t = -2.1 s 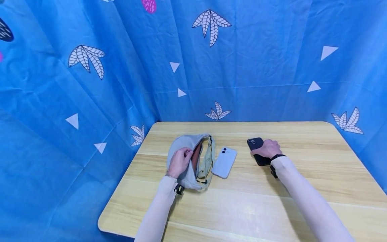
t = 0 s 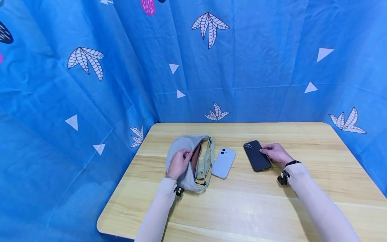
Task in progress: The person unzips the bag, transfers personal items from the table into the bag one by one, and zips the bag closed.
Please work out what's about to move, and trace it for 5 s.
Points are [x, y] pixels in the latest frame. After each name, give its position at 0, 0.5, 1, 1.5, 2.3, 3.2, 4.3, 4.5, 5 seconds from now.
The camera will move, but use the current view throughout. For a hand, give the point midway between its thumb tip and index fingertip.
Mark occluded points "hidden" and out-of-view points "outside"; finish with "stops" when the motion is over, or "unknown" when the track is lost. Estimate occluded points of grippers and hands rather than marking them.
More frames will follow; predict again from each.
black smartphone: [257, 156] [257, 156] [257, 157] [255, 157] [251, 155] [240, 153] [225, 157] [223, 157] [215, 159]
right hand: [259, 149] [258, 148] [259, 149] [258, 153] [253, 151] [244, 151] [228, 154] [226, 154] [216, 156]

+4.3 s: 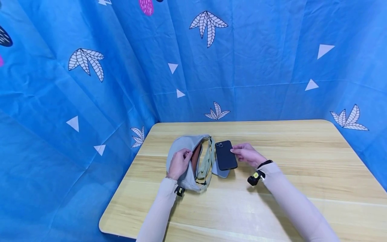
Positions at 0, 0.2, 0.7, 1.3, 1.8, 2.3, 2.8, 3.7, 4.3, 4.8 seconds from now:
black smartphone: [226, 155] [223, 155] [215, 157] [207, 158] [203, 158] [200, 157] [198, 157] [194, 158] hidden hidden
right hand: [229, 152] [226, 153] [216, 154] [210, 154] [206, 154] [203, 153] [199, 153] [191, 153] [189, 158] [189, 158]

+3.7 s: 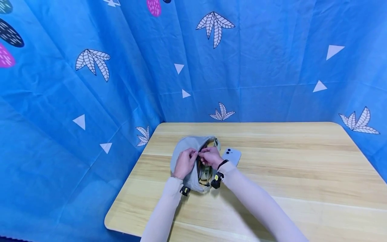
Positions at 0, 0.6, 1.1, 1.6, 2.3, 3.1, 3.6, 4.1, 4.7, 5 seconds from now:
right hand: [196, 154] [194, 159] [193, 159] [194, 158] [200, 155] [226, 147] [232, 149] [230, 156] [230, 159] [230, 161]

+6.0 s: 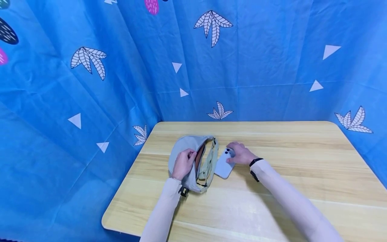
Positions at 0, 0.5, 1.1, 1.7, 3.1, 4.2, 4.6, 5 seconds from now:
light blue smartphone: [226, 163] [226, 165] [232, 162] [236, 162] [241, 169] [234, 160] [232, 157] [227, 157]
right hand: [225, 154] [224, 164] [230, 163] [233, 163] [240, 164] [235, 157] [232, 155] [228, 155]

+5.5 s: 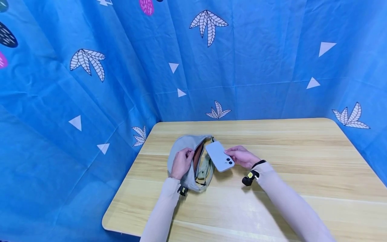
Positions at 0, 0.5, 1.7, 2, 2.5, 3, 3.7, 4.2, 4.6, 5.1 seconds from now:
light blue smartphone: [220, 156] [214, 157] [202, 157] [200, 158] [197, 158] [194, 159] hidden hidden hidden hidden
right hand: [221, 154] [215, 156] [202, 155] [200, 154] [196, 154] [193, 154] [189, 156] [186, 155] [189, 157] [203, 146]

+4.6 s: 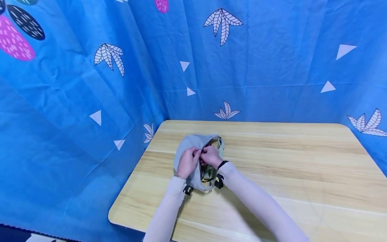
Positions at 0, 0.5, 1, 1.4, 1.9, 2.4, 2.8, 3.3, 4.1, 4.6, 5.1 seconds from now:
grey waist bag: [198, 163] [198, 163] [199, 162] [197, 162] [198, 162] [202, 160] [213, 155] [231, 150] [240, 148] stops
left hand: [198, 151] [200, 153] [188, 158] [173, 167] [177, 167] [180, 160] [190, 150] [208, 140] [208, 143] [209, 153] [209, 153]
right hand: [197, 157] [210, 146] [216, 140] [214, 135] [214, 135] [223, 138] [237, 143] [259, 149] [271, 152] [246, 146] [215, 158]

